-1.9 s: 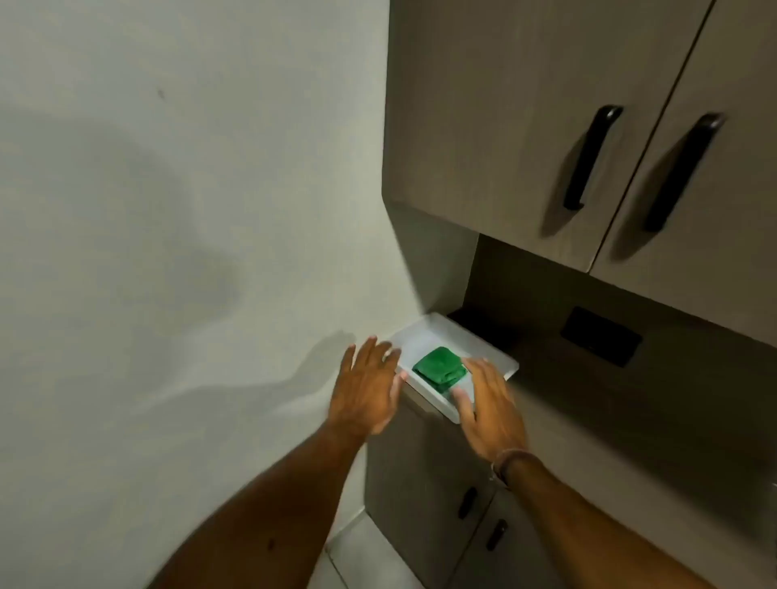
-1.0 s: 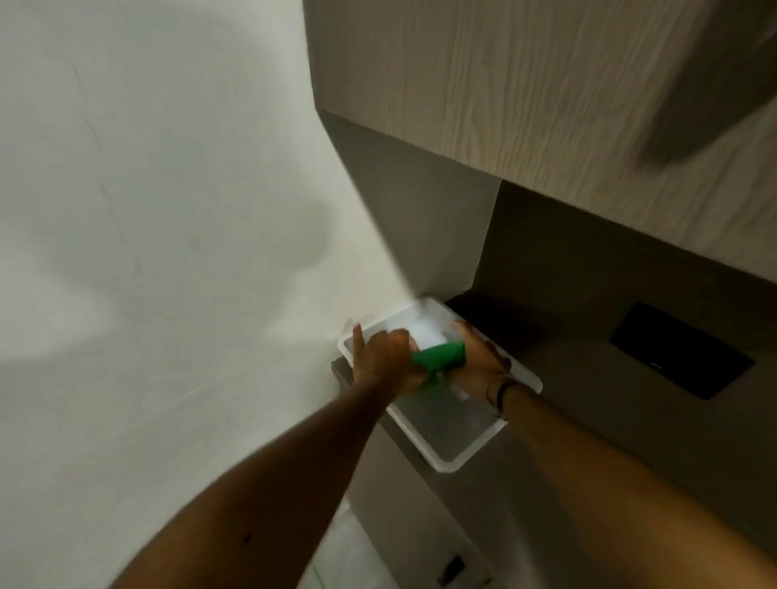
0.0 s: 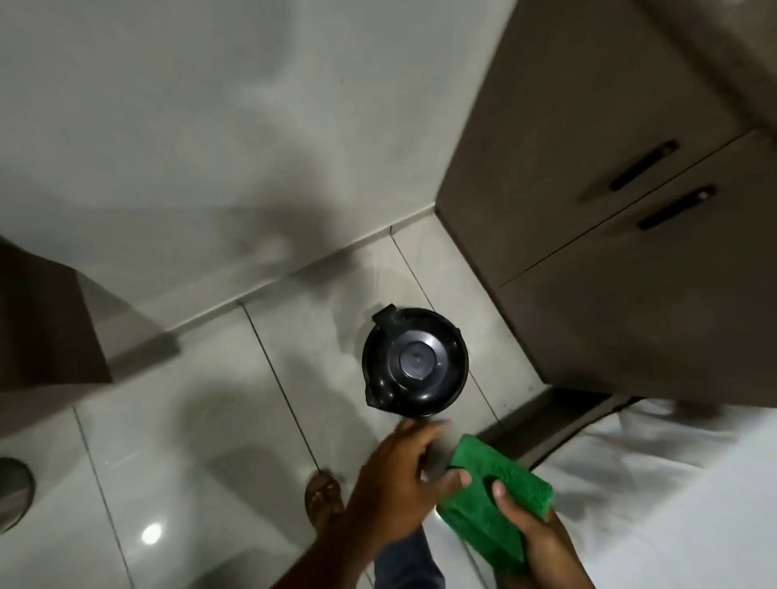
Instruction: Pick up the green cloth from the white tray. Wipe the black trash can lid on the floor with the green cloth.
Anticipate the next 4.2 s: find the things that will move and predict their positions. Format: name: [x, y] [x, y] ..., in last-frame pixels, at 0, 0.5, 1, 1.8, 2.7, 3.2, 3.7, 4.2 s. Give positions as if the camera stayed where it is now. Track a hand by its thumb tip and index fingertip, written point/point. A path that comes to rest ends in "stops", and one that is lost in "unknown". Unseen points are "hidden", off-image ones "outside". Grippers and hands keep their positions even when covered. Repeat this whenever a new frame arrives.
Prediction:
green cloth: [495, 500] [430, 318] [394, 336] [380, 316] [400, 310] [453, 334] [448, 404] [473, 352]
left hand: [472, 473]/[453, 413] [417, 416]/[367, 353] [408, 402]/[373, 360] [421, 415]/[373, 351] [424, 421]/[382, 352] stops
right hand: [490, 491]/[473, 466] [421, 328]/[431, 305] [383, 348]/[384, 322] [374, 324]/[372, 311] [397, 319]/[402, 310] [442, 337]/[458, 332] [437, 405]/[444, 399] [473, 351]/[474, 347]

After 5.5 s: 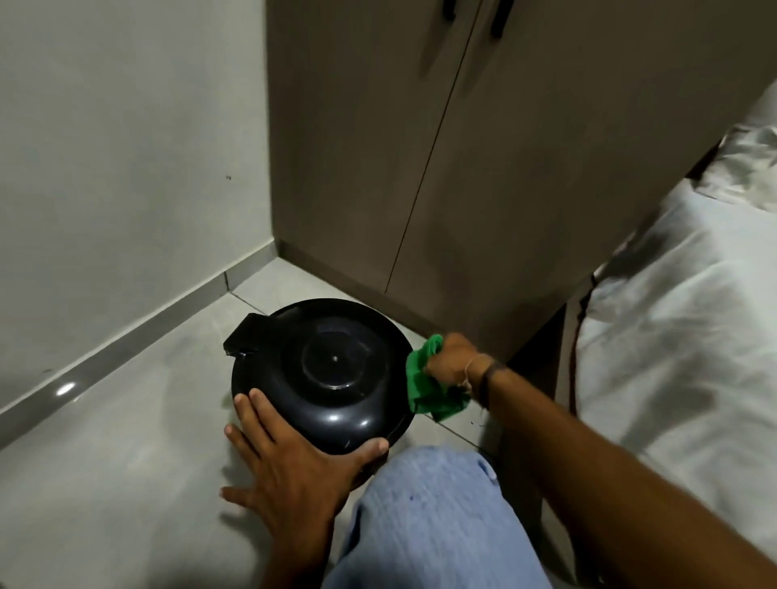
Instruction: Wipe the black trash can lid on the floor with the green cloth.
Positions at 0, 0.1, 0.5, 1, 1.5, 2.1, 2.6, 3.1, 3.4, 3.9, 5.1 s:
green cloth: [432, 381] [426, 401] [447, 387] [302, 332] [311, 333] [281, 349] [357, 302] [294, 303] [316, 380] [373, 378] [289, 330]
trash can with black lid: [325, 374] [325, 374] [331, 377] [336, 372] [334, 369] [336, 373] [332, 371] [333, 373] [326, 367] [333, 371] [337, 362]
left hand: [401, 444]/[264, 389] [399, 442]/[263, 388] [388, 449]/[254, 376] [366, 435]/[251, 358] [364, 433]/[254, 358] [357, 428]/[252, 358] [371, 437]/[254, 360] [373, 433]/[250, 359] [356, 417]/[239, 376] [308, 403]/[225, 294] [342, 423]/[253, 326]
right hand: [427, 369]/[431, 362] [422, 389]/[429, 382] [441, 375]/[434, 371] [277, 353]/[281, 311] [295, 357]/[293, 308] [266, 382]/[256, 335] [347, 309]/[345, 292] [280, 318]/[277, 286] [307, 415]/[284, 364] [367, 405]/[344, 370] [291, 351]/[276, 311]

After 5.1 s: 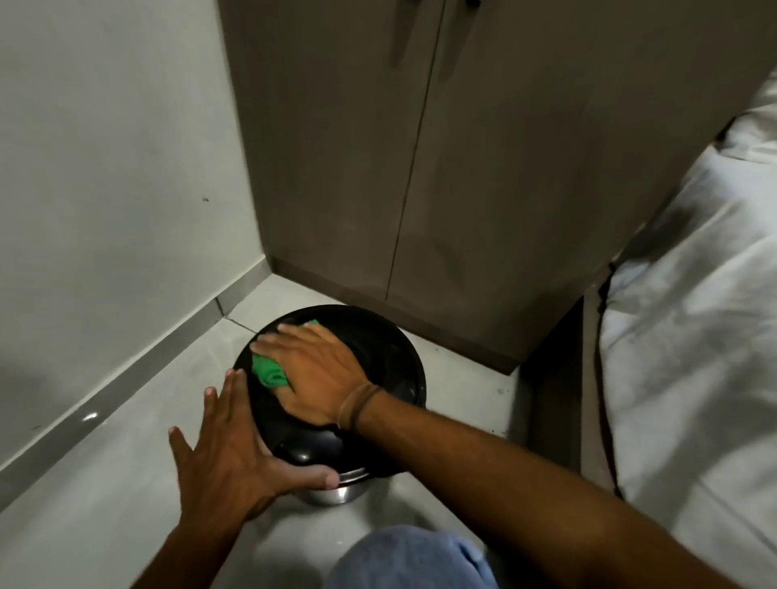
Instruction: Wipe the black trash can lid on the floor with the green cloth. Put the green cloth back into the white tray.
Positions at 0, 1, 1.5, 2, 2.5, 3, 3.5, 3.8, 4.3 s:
green cloth: [274, 366] [383, 424] [420, 354] [308, 442] [404, 376] [265, 303] outside outside outside
trash can with black lid: [331, 395] [331, 399] [325, 403] [331, 396] [327, 395] [320, 324] hidden hidden hidden
left hand: [339, 471]/[234, 365] [353, 477]/[237, 378] [351, 477]/[228, 379] [297, 439]/[228, 375] [350, 475]/[235, 376] [248, 332]/[236, 351] outside outside outside
right hand: [279, 389]/[258, 346] [361, 446]/[395, 400] [414, 346]/[411, 339] [297, 485]/[270, 432] [396, 371]/[398, 344] [264, 307]/[259, 307] outside outside outside

